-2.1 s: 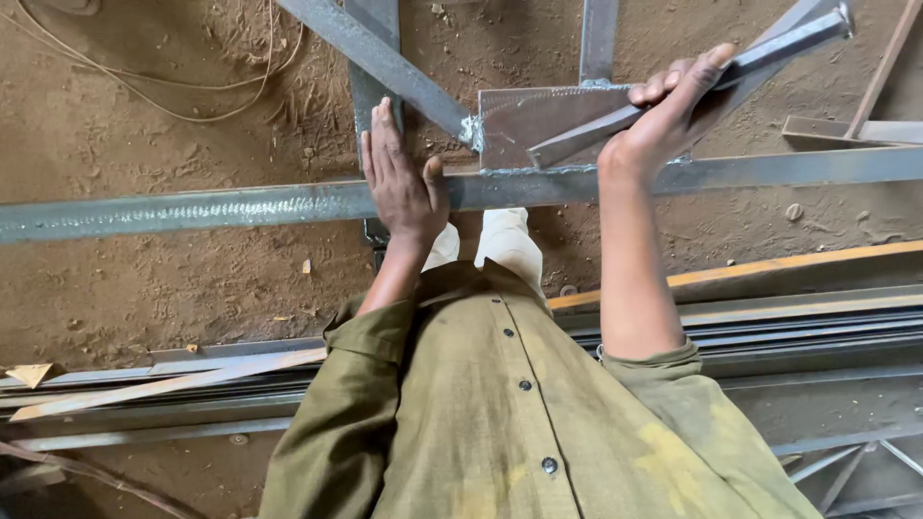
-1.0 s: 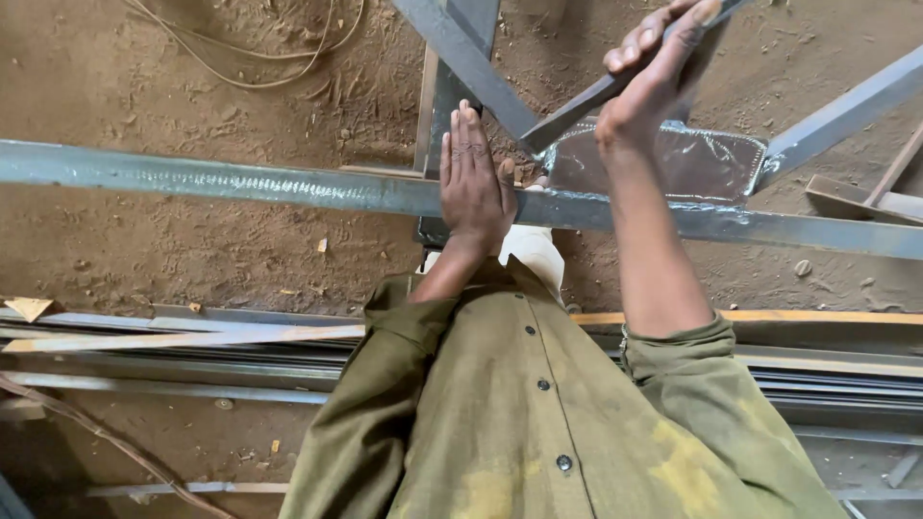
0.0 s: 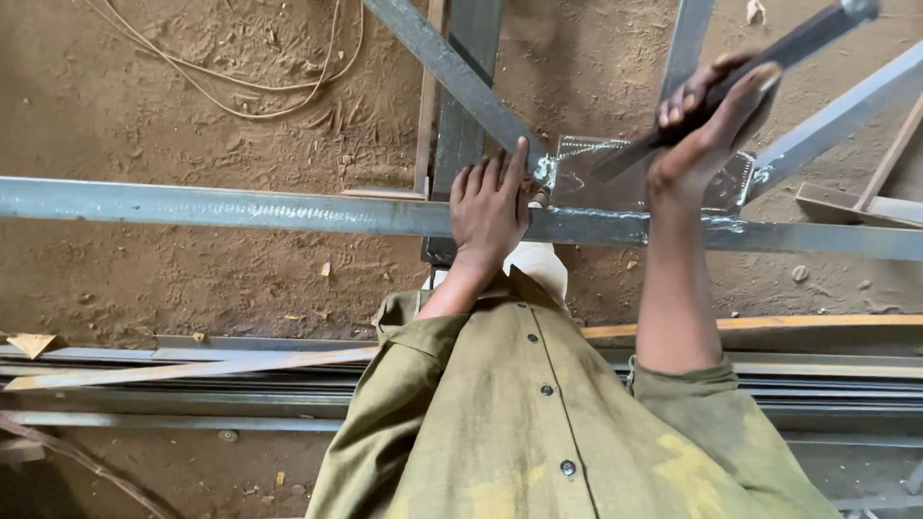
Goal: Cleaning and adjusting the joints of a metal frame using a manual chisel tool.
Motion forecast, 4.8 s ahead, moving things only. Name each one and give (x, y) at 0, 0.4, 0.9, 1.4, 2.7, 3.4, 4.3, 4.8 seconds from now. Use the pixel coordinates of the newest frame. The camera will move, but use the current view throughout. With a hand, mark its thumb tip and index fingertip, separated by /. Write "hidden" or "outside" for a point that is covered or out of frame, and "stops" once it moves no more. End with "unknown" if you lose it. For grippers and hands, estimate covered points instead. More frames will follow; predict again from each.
steel chisel: (728, 92) (709, 256) (665, 311) (696, 294) (854, 235) outside outside outside
left hand: (520, 188)/(520, 139) (529, 196)/(545, 152) (539, 214)/(559, 175) (547, 211)/(560, 184) (545, 186)/(532, 193) (539, 184)/(529, 189) (539, 178)/(529, 185) (550, 175)/(536, 185)
right hand: (764, 86)/(724, 79) (720, 233)/(703, 241) (657, 296)/(643, 298) (682, 275)/(678, 289) (816, 257)/(813, 251) outside outside outside

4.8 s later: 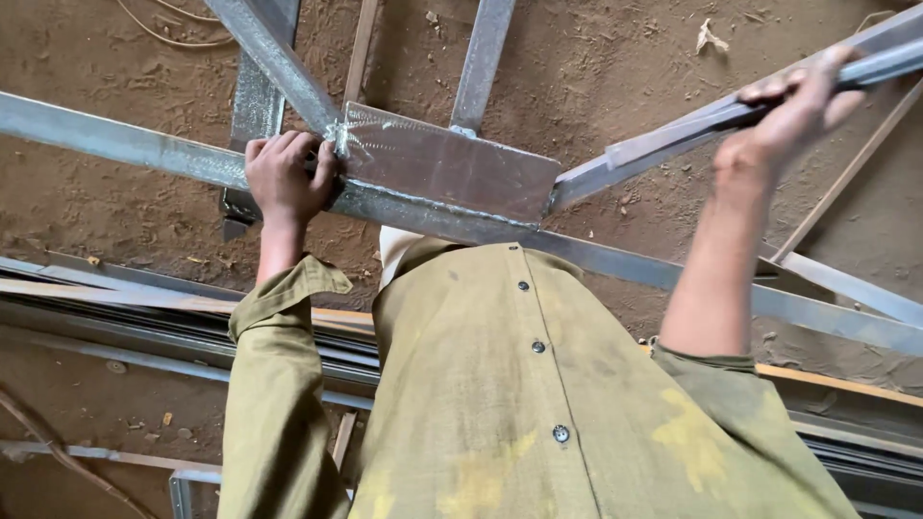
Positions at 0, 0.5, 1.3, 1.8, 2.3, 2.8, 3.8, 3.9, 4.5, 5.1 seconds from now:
steel chisel: (772, 104) (681, 102) (626, 138) (588, 128) (571, 118) (538, 142) (652, 210) (671, 223) (688, 274) (699, 340)
left hand: (328, 142)/(318, 150) (329, 137)/(316, 148) (463, 147)/(451, 106) (472, 142)/(462, 101) (466, 138)/(458, 100) (463, 140)/(456, 107) (464, 135)/(449, 95) (464, 132)/(440, 88) (463, 129)/(438, 122) (467, 136)/(445, 128)
right hand: (834, 58)/(833, 58) (698, 61)/(704, 66) (676, 115)/(626, 130) (634, 80)/(600, 105) (613, 56)/(595, 99) (571, 63)/(560, 109) (707, 196)/(652, 200) (733, 216)/(674, 218) (745, 286)/(710, 268) (739, 354)/(736, 350)

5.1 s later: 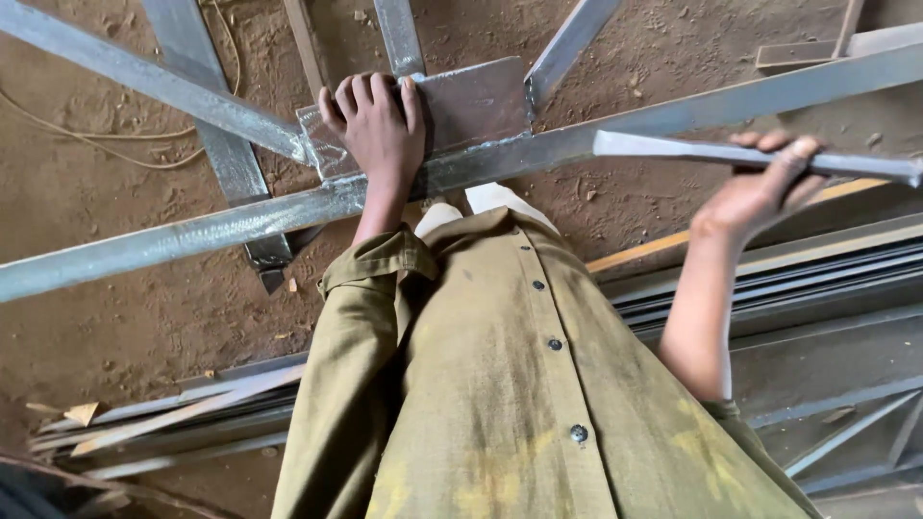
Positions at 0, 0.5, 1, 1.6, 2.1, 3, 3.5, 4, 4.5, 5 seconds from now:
steel chisel: (757, 156) (599, 308) (577, 339) outside (921, 77) outside (847, 100) outside outside (709, 18)
left hand: (410, 83)/(389, 89) (467, 134)/(458, 77) (561, 276)/(595, 257) (464, 128)/(426, 81) (456, 123)/(421, 85) (451, 127)/(420, 93) (450, 127)/(425, 93) (452, 124)/(428, 87) (444, 131)/(425, 95) (447, 131)/(427, 93)
right hand: (810, 143)/(807, 143) (582, 298)/(596, 301) (582, 316)/(590, 316) outside outside outside (868, 70)/(888, 68) outside outside outside

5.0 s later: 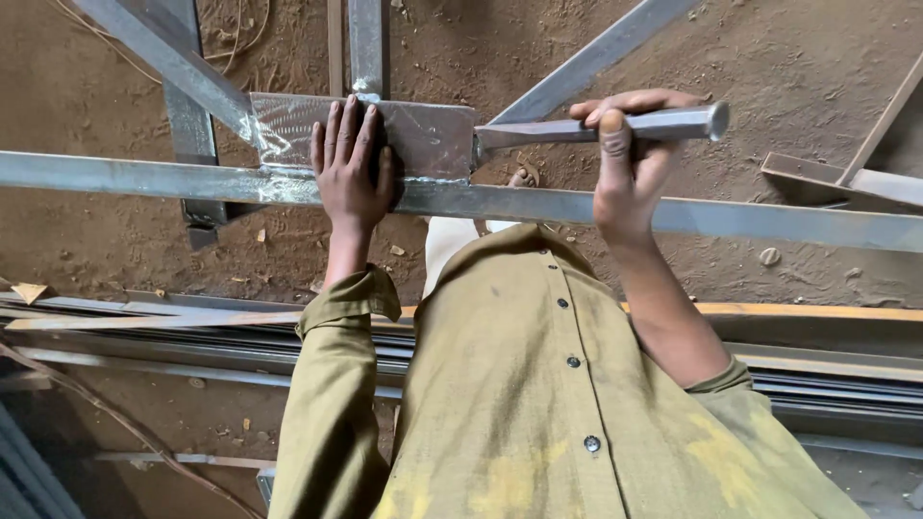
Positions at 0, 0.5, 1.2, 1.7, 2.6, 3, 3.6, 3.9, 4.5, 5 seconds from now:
steel chisel: (603, 130) (609, 131) (633, 159) (681, 185) (680, 227) (665, 222) (660, 238) (662, 234) (659, 229) (654, 233)
right hand: (619, 110)/(644, 96) (637, 111)/(654, 102) (633, 144)/(659, 145) (754, 183)/(734, 186) (744, 223)/(728, 226) (728, 228)/(709, 230) (705, 243)/(680, 246) (705, 240)/(676, 245) (700, 241)/(674, 248) (708, 244)/(688, 241)

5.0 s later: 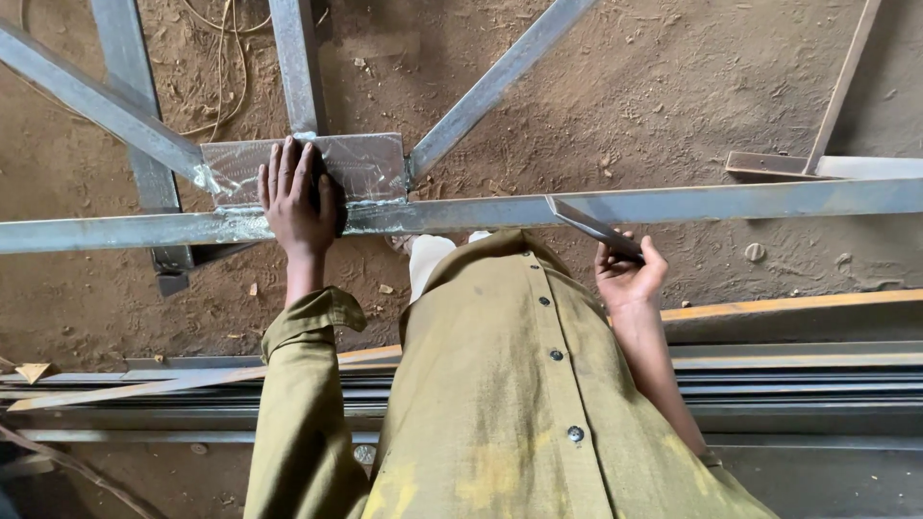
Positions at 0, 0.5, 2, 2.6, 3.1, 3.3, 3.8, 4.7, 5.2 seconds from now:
steel chisel: (598, 232) (606, 235) (682, 260) (710, 264) (705, 263) (704, 260) (703, 260) (664, 253) (569, 257)
left hand: (320, 176)/(307, 145) (318, 177)/(307, 147) (609, 264)/(610, 239) (592, 274)/(601, 255) (605, 290)/(636, 257) (597, 285)/(636, 254) (598, 285)/(626, 246) (508, 269)/(516, 243) (374, 293)/(362, 281)
right hand: (650, 236)/(630, 236) (655, 242)/(639, 238) (745, 232)/(719, 259) (838, 250)/(791, 280) (814, 231)/(779, 261) (802, 225)/(775, 258) (796, 223)/(771, 254) (765, 219)/(732, 255) (653, 214)/(626, 255)

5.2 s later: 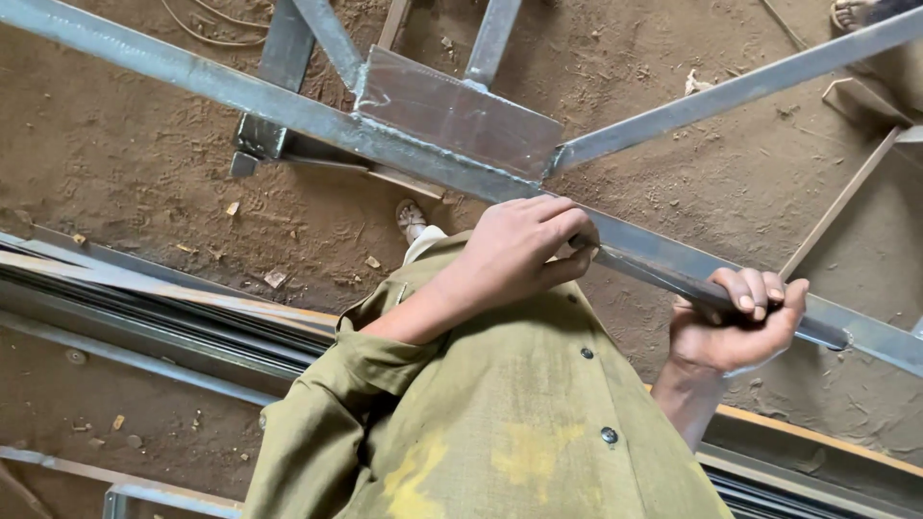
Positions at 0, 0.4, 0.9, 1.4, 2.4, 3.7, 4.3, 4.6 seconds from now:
steel chisel: (707, 293) (648, 289) (555, 235) (559, 143) (485, 1) (277, 69) (369, 111) (378, 116)
left hand: (590, 256)/(586, 241) (497, 241)/(490, 229) (392, 212)/(390, 207) (366, 173)/(347, 134) (386, 170)/(347, 118) (300, 144)/(306, 112) (244, 114)/(216, 62) (241, 63)/(228, 66)
right hand: (813, 283)/(775, 308) (743, 276)/(709, 302) (616, 229)/(594, 240) (562, 126)/(575, 125) outside (262, 80)/(283, 71) (357, 124)/(377, 123) (350, 115)/(374, 109)

